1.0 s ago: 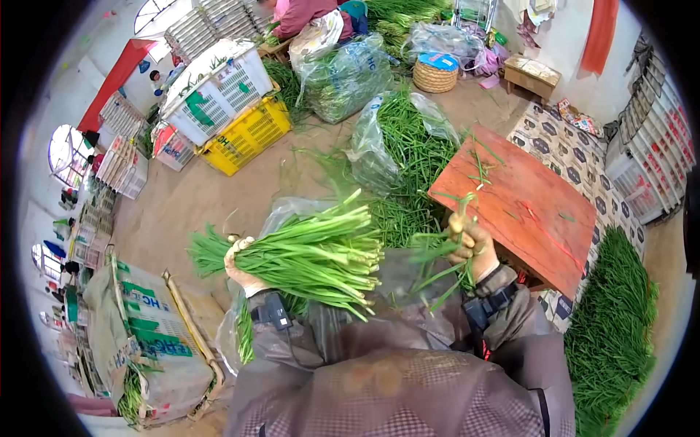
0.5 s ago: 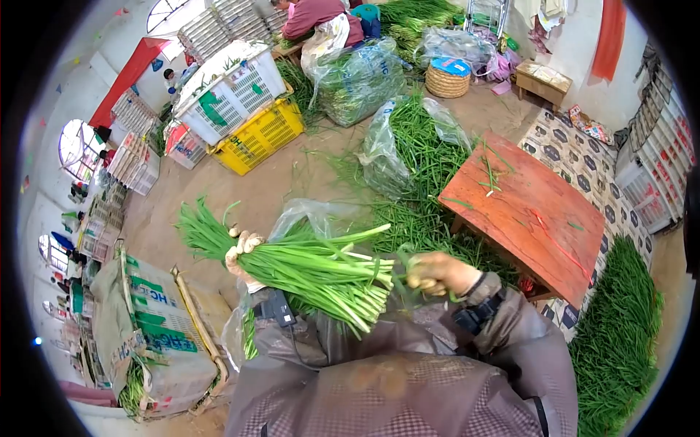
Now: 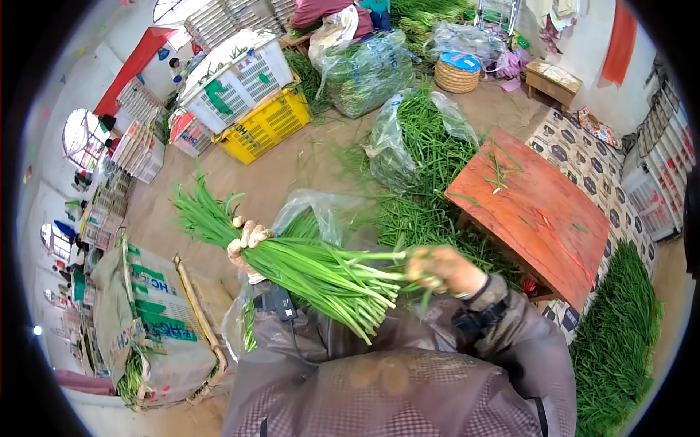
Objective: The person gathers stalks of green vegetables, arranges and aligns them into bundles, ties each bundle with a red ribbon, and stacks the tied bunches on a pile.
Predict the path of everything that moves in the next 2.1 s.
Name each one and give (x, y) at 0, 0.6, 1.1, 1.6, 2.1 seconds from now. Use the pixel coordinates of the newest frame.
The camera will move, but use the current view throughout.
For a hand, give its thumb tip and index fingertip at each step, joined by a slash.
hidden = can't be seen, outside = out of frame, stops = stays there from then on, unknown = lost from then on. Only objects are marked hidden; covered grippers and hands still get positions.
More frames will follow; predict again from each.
bundle of green stalks: (295, 265) (299, 259) (294, 252) (286, 232) (288, 241)
left hand: (238, 245)/(236, 223) (251, 237)/(252, 212) (236, 238)/(235, 219) (230, 220)/(228, 202) (227, 234)/(231, 232)
right hand: (419, 266)/(414, 273) (372, 275)/(366, 265) (430, 249)/(422, 243) (361, 236)/(360, 239) (373, 257)/(371, 255)

